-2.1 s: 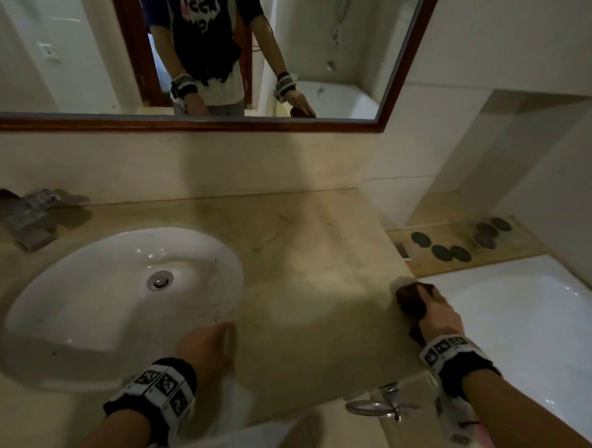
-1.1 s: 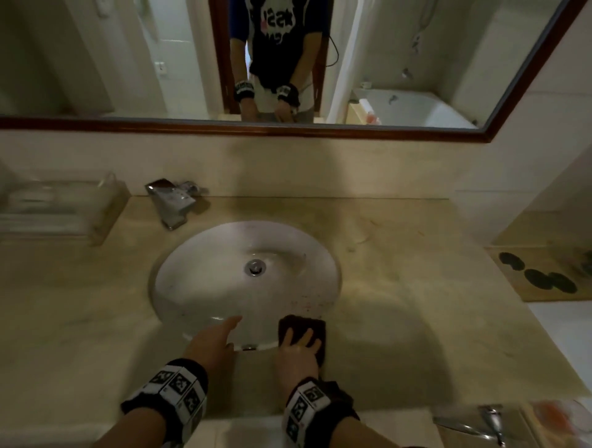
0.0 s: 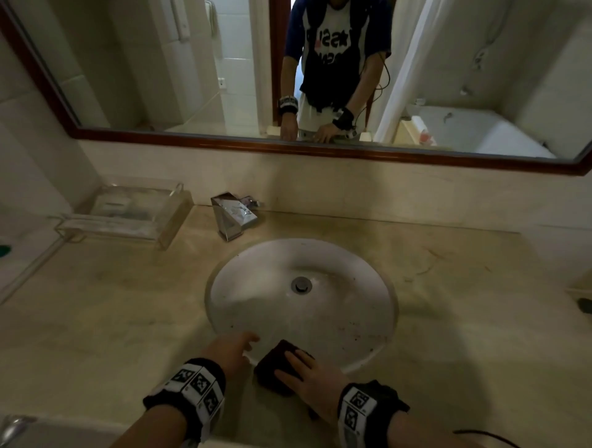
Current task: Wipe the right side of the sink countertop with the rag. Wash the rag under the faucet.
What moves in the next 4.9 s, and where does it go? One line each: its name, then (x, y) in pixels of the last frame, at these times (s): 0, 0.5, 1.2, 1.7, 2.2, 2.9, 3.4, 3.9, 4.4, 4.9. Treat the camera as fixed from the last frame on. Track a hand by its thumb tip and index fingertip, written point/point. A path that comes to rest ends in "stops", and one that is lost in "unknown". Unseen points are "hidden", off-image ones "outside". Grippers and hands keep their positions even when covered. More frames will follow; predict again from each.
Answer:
dark brown rag: (278, 365) (304, 281) (265, 264) (246, 260) (250, 263) (266, 243) (258, 260) (255, 254) (257, 262) (260, 259)
left hand: (244, 353)/(257, 331) (286, 283)/(286, 281) (251, 262)/(250, 252) (250, 255)/(247, 248) (249, 253)/(246, 253) (263, 253)/(267, 240) (260, 252)/(254, 248) (258, 249)/(252, 251) (260, 246)/(258, 241) (259, 250)/(256, 240)
right hand: (302, 385)/(277, 365) (299, 270)/(288, 257) (283, 249)/(286, 251) (259, 208)/(268, 205) (255, 200)/(250, 204) (249, 245)/(253, 250) (258, 244)/(262, 249) (270, 244)/(278, 260) (263, 255)/(257, 252) (262, 247)/(266, 251)

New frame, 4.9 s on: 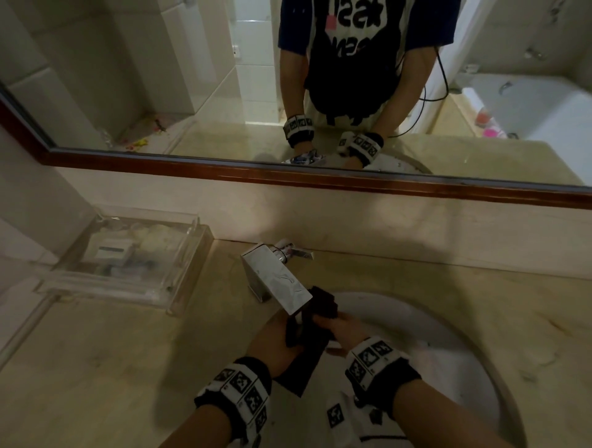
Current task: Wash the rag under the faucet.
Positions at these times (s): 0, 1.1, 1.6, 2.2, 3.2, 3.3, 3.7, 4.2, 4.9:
dark brown rag: (310, 337) (315, 340) (311, 335) (302, 322) (293, 370) (302, 377) (360, 404) (402, 417) (420, 369)
left hand: (311, 330)/(303, 308) (319, 343)/(314, 316) (306, 316)/(304, 321) (294, 300)/(305, 310) (296, 355)/(303, 331) (301, 362)/(315, 332) (346, 401)/(373, 371) outside/(392, 381) (421, 390)/(414, 345)
right hand: (312, 319)/(314, 316) (315, 338)/(327, 301) (323, 325)/(322, 326) (347, 302)/(341, 304) (338, 334)/(326, 309) (341, 383)/(340, 336) (383, 395)/(369, 374) (434, 398)/(426, 377) (449, 358)/(437, 332)

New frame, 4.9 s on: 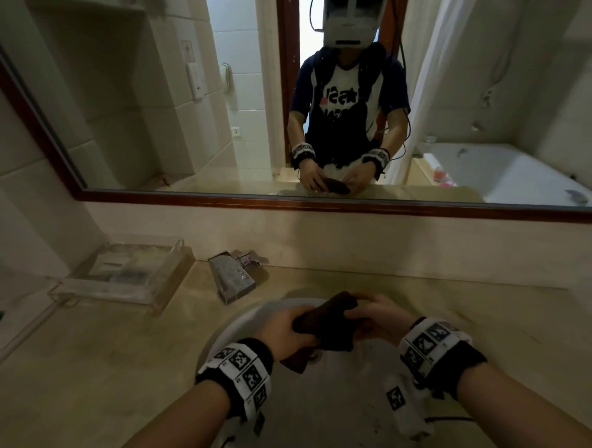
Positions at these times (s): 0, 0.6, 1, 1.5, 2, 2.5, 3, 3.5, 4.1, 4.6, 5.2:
dark brown rag: (326, 327) (322, 333) (327, 328) (316, 343) (323, 332) (298, 312) (312, 337) (329, 328) (298, 306) (323, 336) (327, 333)
left hand: (320, 337)/(322, 310) (327, 328)/(331, 335) (325, 329)/(320, 324) (331, 331)/(331, 348) (325, 343)/(320, 321) (298, 306)/(305, 325) (331, 323)/(337, 342) (330, 336)/(320, 318) (304, 311)/(299, 315) (348, 331)/(350, 334) (327, 341)/(315, 325)
right hand: (345, 317)/(343, 304) (337, 328)/(333, 310) (328, 322)/(330, 309) (325, 343)/(309, 299) (324, 351)/(312, 333) (342, 339)/(311, 305) (326, 323)/(317, 304) (337, 331)/(334, 321) (338, 338)/(313, 282) (323, 299)/(321, 295) (326, 343)/(337, 346)

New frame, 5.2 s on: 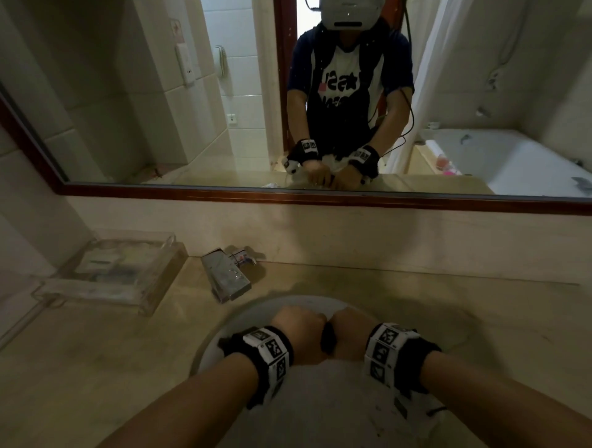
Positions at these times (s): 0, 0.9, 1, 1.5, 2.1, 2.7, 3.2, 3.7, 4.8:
dark brown rag: (328, 337) (328, 335) (324, 331) (318, 325) (316, 309) (324, 318) (313, 314) (323, 307) (149, 235)
left hand: (329, 347)/(316, 328) (321, 342)/(311, 324) (320, 338)/(308, 321) (313, 334)/(302, 324) (304, 330)/(297, 299) (292, 292)/(297, 292) (283, 277)/(286, 280) (297, 294)/(308, 291) (137, 253)/(149, 220)
right hand: (328, 347)/(340, 351) (326, 354)/(332, 353) (325, 347)/(334, 351) (316, 338)/(318, 333) (323, 301)/(328, 304) (361, 283)/(345, 303) (333, 314)/(336, 307) (351, 300)/(338, 284) (143, 242)/(158, 209)

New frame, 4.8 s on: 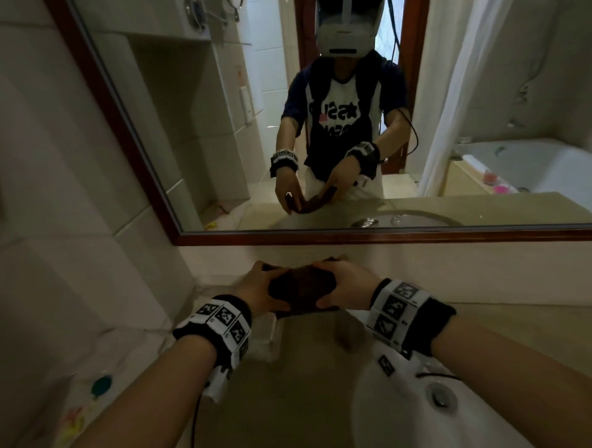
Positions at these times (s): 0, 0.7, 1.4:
dark brown rag: (302, 288) (232, 316) (244, 321)
left hand: (289, 308)/(285, 270) (217, 317)/(222, 294) (230, 322)/(235, 300)
right hand: (314, 299)/(310, 261) (249, 317)/(248, 305) (267, 324)/(264, 316)

